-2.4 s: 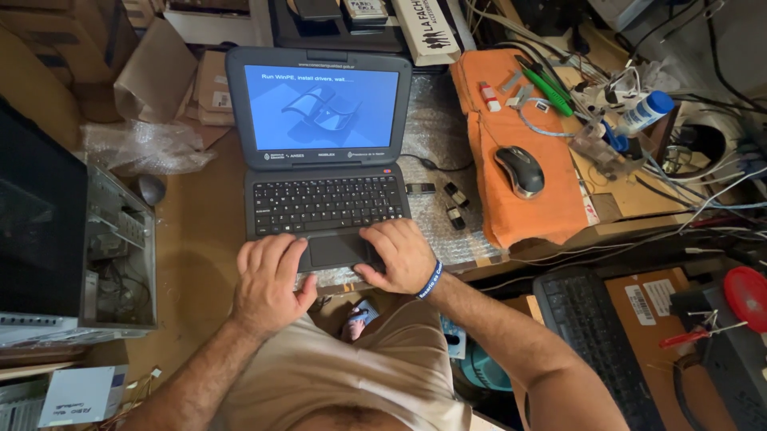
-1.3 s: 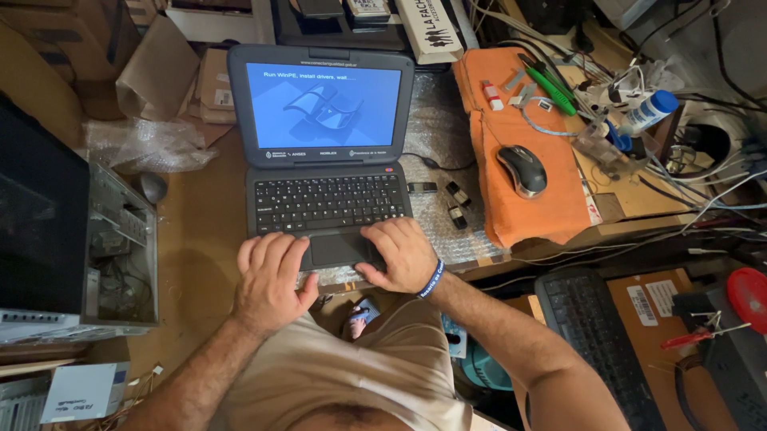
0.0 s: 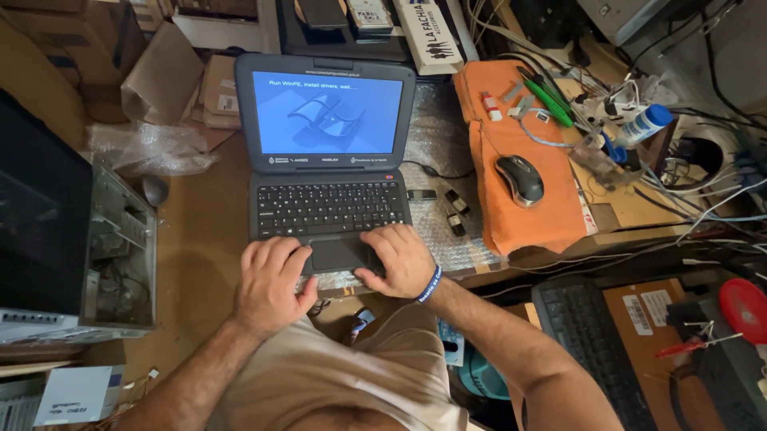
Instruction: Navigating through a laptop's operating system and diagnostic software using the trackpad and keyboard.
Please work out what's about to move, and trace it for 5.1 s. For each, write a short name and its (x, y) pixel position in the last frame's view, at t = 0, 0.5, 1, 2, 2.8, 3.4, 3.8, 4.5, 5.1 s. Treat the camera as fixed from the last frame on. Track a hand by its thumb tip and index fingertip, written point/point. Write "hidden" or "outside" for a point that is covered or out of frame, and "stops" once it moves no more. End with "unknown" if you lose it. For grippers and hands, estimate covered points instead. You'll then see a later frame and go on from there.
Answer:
left hand: (314, 277)/(309, 248) (315, 277)/(309, 247) (313, 277)/(308, 250) (312, 277)/(308, 249) (313, 277)/(308, 249) (312, 277)/(308, 249) (315, 278)/(310, 247) (316, 276)/(309, 248) (284, 234)/(247, 183)

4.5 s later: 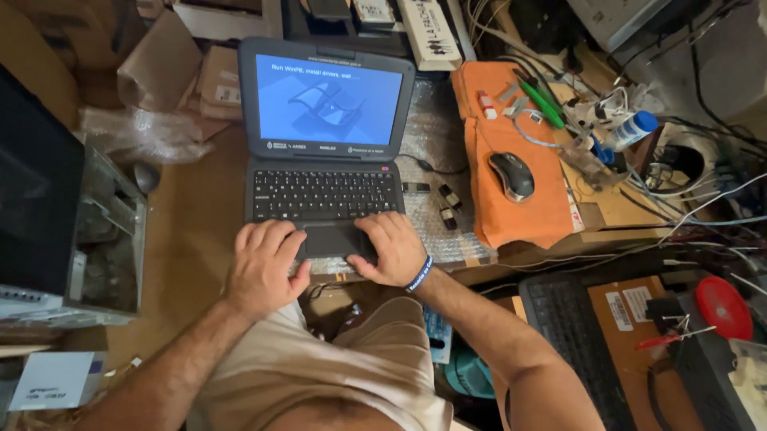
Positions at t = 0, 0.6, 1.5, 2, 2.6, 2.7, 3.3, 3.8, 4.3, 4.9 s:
left hand: (309, 262)/(304, 233) (279, 218)/(245, 166) (283, 236)/(251, 177) (280, 231)/(249, 179) stops
right hand: (350, 258)/(355, 222) (351, 259)/(356, 222) (365, 239)/(383, 188) stops

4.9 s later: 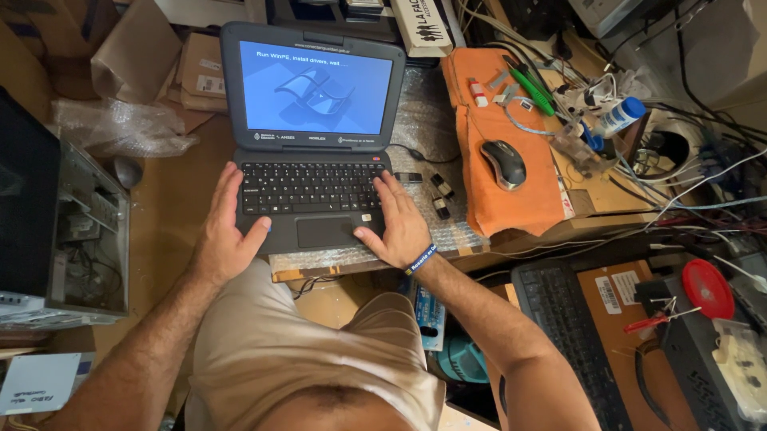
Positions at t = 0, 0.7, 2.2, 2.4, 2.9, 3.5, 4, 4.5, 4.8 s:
left hand: (267, 221)/(241, 172) (366, 271)/(377, 248) (361, 269)/(357, 262) (344, 255)/(339, 253) (191, 186)/(191, 167) (367, 290)/(374, 261) (368, 284)/(380, 266) (369, 279)/(368, 268) (369, 280)/(365, 269)
right hand: (354, 232)/(375, 180) (365, 306)/(345, 211) (336, 328)/(324, 275) (340, 334)/(321, 241) (363, 336)/(327, 232) (352, 339)/(351, 212) (354, 344)/(345, 211) (345, 344)/(335, 216) (344, 344)/(335, 217)

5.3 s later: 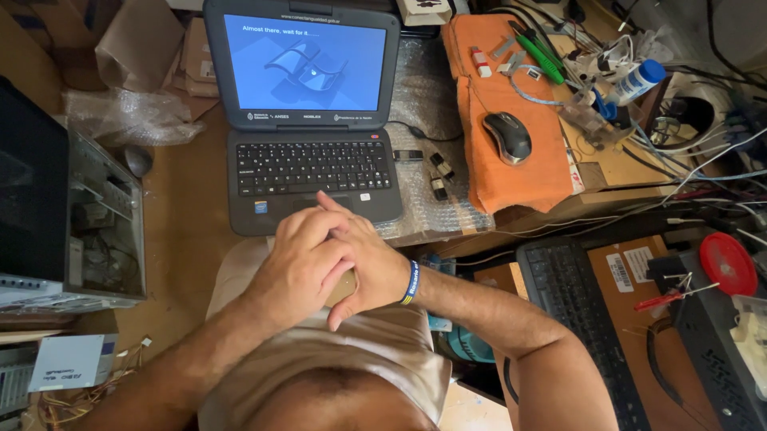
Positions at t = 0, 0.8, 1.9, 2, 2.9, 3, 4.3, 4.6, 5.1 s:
left hand: (357, 256)/(349, 255) (354, 261)/(347, 260) (188, 164)/(183, 138) (263, 192)/(273, 181) (346, 252)/(357, 242) (355, 259)/(366, 239) (361, 270)/(367, 246) (358, 265)/(358, 250) (360, 270)/(351, 266)
right hand: (334, 333)/(315, 210) (342, 339)/(311, 268) (360, 322)/(320, 209) (357, 321)/(323, 210) (355, 315)/(321, 207) (353, 315)/(320, 207) (349, 323)/(321, 253) (348, 330)/(324, 273) (332, 344)/(301, 279)

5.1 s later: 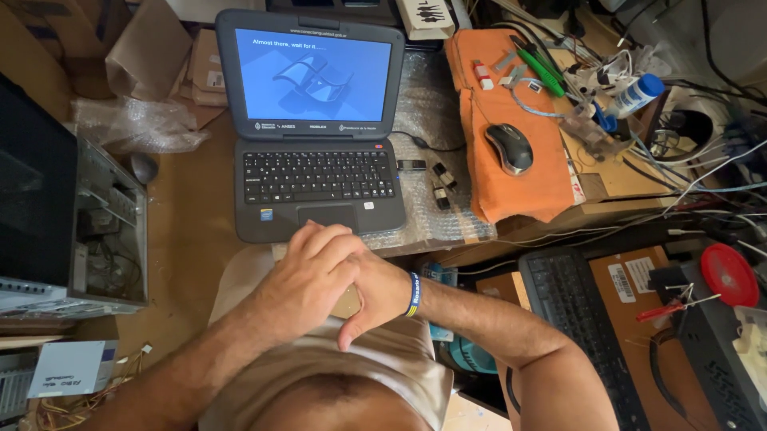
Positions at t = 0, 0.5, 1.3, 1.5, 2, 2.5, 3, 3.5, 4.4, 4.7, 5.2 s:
left hand: (364, 278)/(355, 273) (350, 263)/(339, 269) (291, 217)/(252, 170) (289, 217)/(253, 171) (287, 219)/(256, 177) stops
right hand: (336, 351)/(306, 286) (348, 325)/(318, 231) (349, 240)/(360, 179) (349, 240)/(360, 179) (351, 238)/(352, 212) stops

